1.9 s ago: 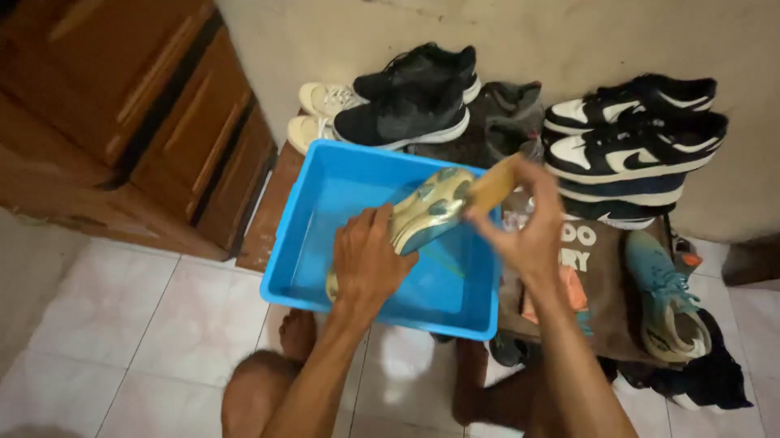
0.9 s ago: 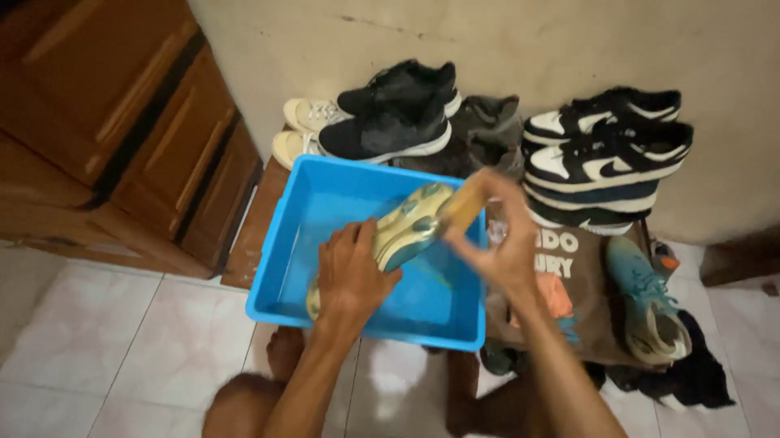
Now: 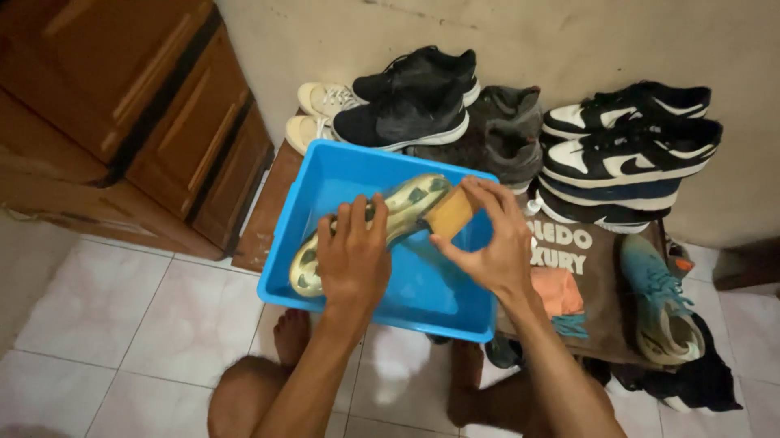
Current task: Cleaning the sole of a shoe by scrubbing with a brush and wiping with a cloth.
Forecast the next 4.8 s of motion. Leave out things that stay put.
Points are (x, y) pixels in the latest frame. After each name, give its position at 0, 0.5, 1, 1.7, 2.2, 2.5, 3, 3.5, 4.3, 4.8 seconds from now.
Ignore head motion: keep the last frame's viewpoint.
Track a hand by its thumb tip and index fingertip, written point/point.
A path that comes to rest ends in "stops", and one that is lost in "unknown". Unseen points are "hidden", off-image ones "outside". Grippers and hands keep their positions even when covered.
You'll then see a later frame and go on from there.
gold-soled teal soccer cleat: (370, 230) (364, 231) (379, 213) (376, 220) (368, 232) (364, 238) (358, 230) (360, 235) (371, 240) (370, 240)
wooden scrub brush: (448, 213) (444, 215) (517, 190) (476, 203) (458, 210) (455, 214) (491, 193) (438, 243) (442, 216) (464, 202)
left hand: (373, 220)/(379, 198) (363, 221)/(371, 197) (377, 222)/(368, 186) (381, 220)/(384, 195) (369, 222)/(389, 207) (367, 227)/(388, 213) (357, 219)/(377, 204) (365, 223)/(388, 212) (385, 223)/(394, 215) (385, 225)/(393, 214)
right hand: (430, 235)/(462, 184) (428, 237)/(455, 187) (518, 203)/(533, 169) (446, 223)/(500, 177) (437, 244)/(461, 180) (440, 244)/(453, 186) (467, 214)/(505, 160) (433, 283)/(432, 214) (429, 241)/(447, 190) (446, 225)/(477, 177)

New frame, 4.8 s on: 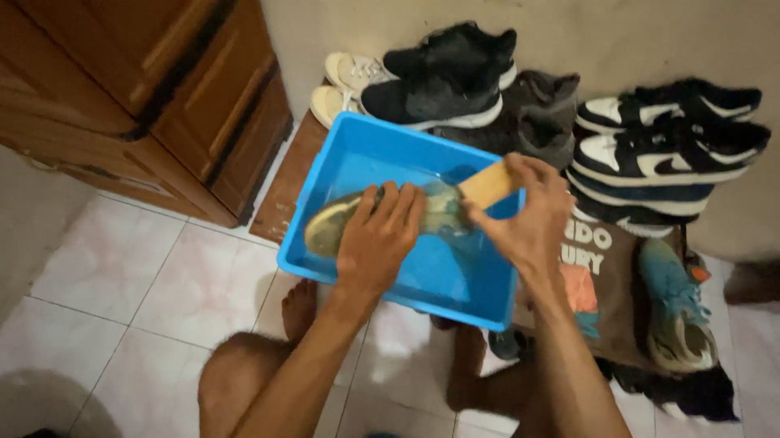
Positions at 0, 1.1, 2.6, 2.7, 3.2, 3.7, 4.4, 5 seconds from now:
gold-soled teal soccer cleat: (390, 217) (391, 219) (382, 209) (378, 209) (368, 217) (376, 215) (375, 213) (380, 208)
wooden scrub brush: (490, 185) (471, 203) (514, 179) (503, 184) (461, 202) (488, 188) (472, 198) (480, 178)
left hand: (406, 202)/(417, 191) (412, 205)/(424, 197) (387, 201)/(403, 191) (386, 202)/(400, 193) (386, 211)/(396, 208) (374, 208)/(397, 194) (376, 217)/(392, 182) (382, 209)/(395, 172)
right hand: (469, 208)/(507, 159) (452, 228)/(476, 177) (501, 190)/(520, 159) (497, 197)/(512, 163) (440, 231)/(465, 171) (473, 206)/(500, 160) (448, 219)/(488, 166) (450, 197)/(507, 157)

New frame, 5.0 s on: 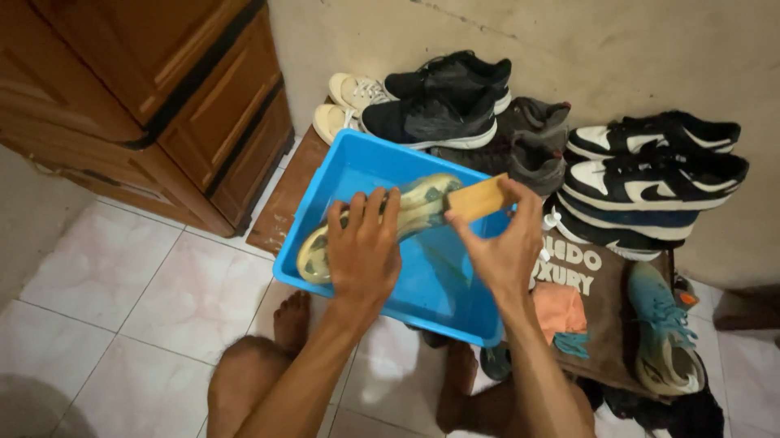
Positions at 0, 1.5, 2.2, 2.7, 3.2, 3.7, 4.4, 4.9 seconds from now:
gold-soled teal soccer cleat: (380, 224) (390, 234) (384, 231) (389, 217) (395, 215) stops
wooden scrub brush: (477, 200) (432, 247) (418, 251) (474, 202) (463, 211) (470, 212) (454, 219) (498, 209)
left hand: (382, 225)/(397, 191) (391, 230)/(412, 190) (371, 235)/(377, 180) (403, 242)/(364, 176) (409, 237)/(373, 176) (411, 242)/(375, 177) (410, 243)/(376, 178) (413, 239)/(385, 176)
right hand: (448, 216)/(503, 181) (420, 275)/(421, 208) (419, 294)/(413, 216) (442, 225)/(504, 177) (420, 228)/(497, 191) (430, 233)/(507, 191) (413, 241)/(489, 191) (457, 219)/(534, 191)

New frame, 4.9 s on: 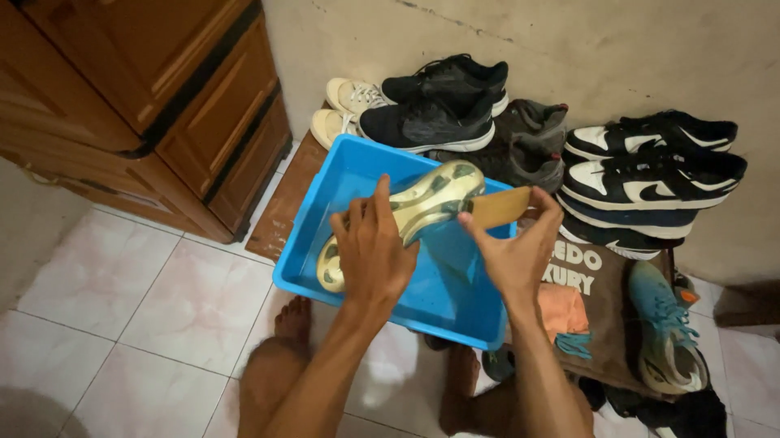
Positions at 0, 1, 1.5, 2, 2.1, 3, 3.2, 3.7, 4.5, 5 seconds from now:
wooden scrub brush: (500, 208) (471, 218) (471, 212) (468, 218) (465, 218) (493, 204) (512, 197) (515, 196) (517, 198) (510, 204)
left hand: (414, 240)/(385, 178) (416, 240)/(381, 174) (416, 231)/(381, 168) (409, 220)/(385, 167) (410, 224)/(386, 168) (418, 241)/(385, 175) (417, 244)/(387, 177) stops
right hand: (458, 219)/(535, 189) (426, 238)/(504, 196) (425, 226)/(505, 193) (424, 227)/(496, 205) (421, 227)/(494, 204) (445, 225)/(530, 181) (465, 208)/(549, 177) (473, 216)/(549, 179) (477, 222)/(550, 174) (467, 224)/(550, 178)

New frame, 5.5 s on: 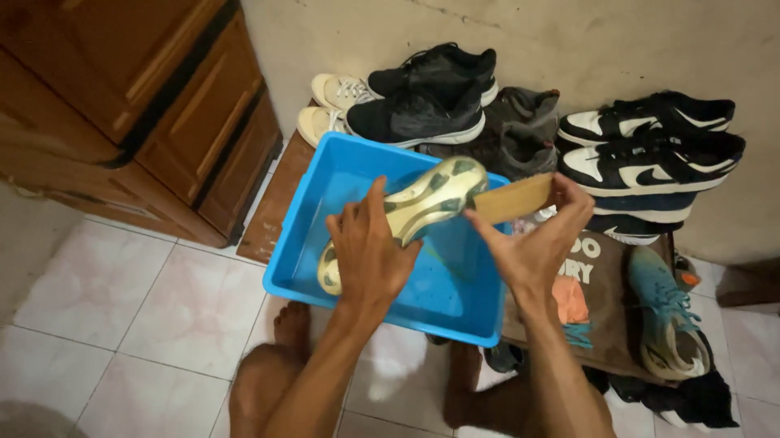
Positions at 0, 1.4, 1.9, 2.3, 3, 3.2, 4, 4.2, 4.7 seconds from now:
gold-soled teal soccer cleat: (402, 215) (401, 224) (404, 227) (397, 228) (419, 212) (415, 213) (402, 219) (403, 215) (403, 206)
wooden scrub brush: (512, 200) (499, 211) (506, 213) (504, 224) (515, 196) (502, 204) (490, 204) (504, 193) (507, 197)
left hand: (418, 242)/(384, 177) (413, 253)/(386, 180) (412, 250)/(390, 179) (404, 255)/(398, 176) (424, 248)/(383, 179) (421, 249)/(380, 181) (421, 244)/(375, 183) (420, 238)/(373, 180) (418, 232)/(364, 179)
right hand: (473, 213)/(557, 173) (470, 250)/(519, 176) (481, 248)/(527, 173) (484, 270)/(509, 194) (481, 229)/(547, 167) (470, 244)/(528, 171) (448, 222)/(524, 178) (462, 208)/(541, 169) (517, 196)/(519, 173)

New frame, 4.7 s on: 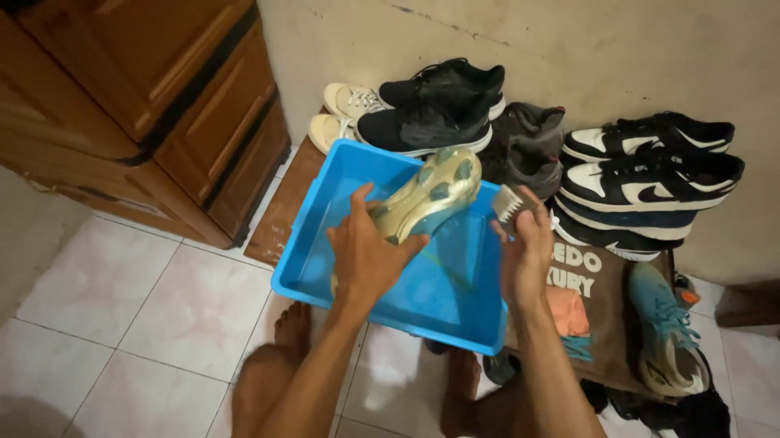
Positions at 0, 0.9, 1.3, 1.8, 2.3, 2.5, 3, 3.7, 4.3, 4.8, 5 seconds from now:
gold-soled teal soccer cleat: (408, 213) (400, 211) (401, 236) (400, 239) (400, 241) (399, 238) (397, 237) (395, 234) (401, 228) stops
wooden scrub brush: (511, 207) (515, 203) (467, 220) (489, 225) (502, 216) (504, 213) (497, 209) (496, 202) (516, 208) (500, 207) (519, 202)
left hand: (423, 239)/(371, 186) (392, 231)/(404, 183) (403, 224)/(420, 209) (408, 225)/(421, 217) (398, 229)/(432, 217) (393, 227)/(433, 216) (398, 227)/(432, 216) (391, 231)/(424, 205) (396, 238)/(419, 198) (404, 253)/(413, 200) (406, 252)/(410, 197)
right hand: (521, 206)/(522, 184) (483, 226)/(544, 179) (438, 242)/(491, 184) (463, 242)/(502, 199) (478, 225)/(513, 201) (483, 218)/(520, 196) (474, 221)/(510, 194) (469, 221)/(522, 173) (493, 216)/(532, 189) (464, 226)/(532, 189) (484, 212)/(553, 185)

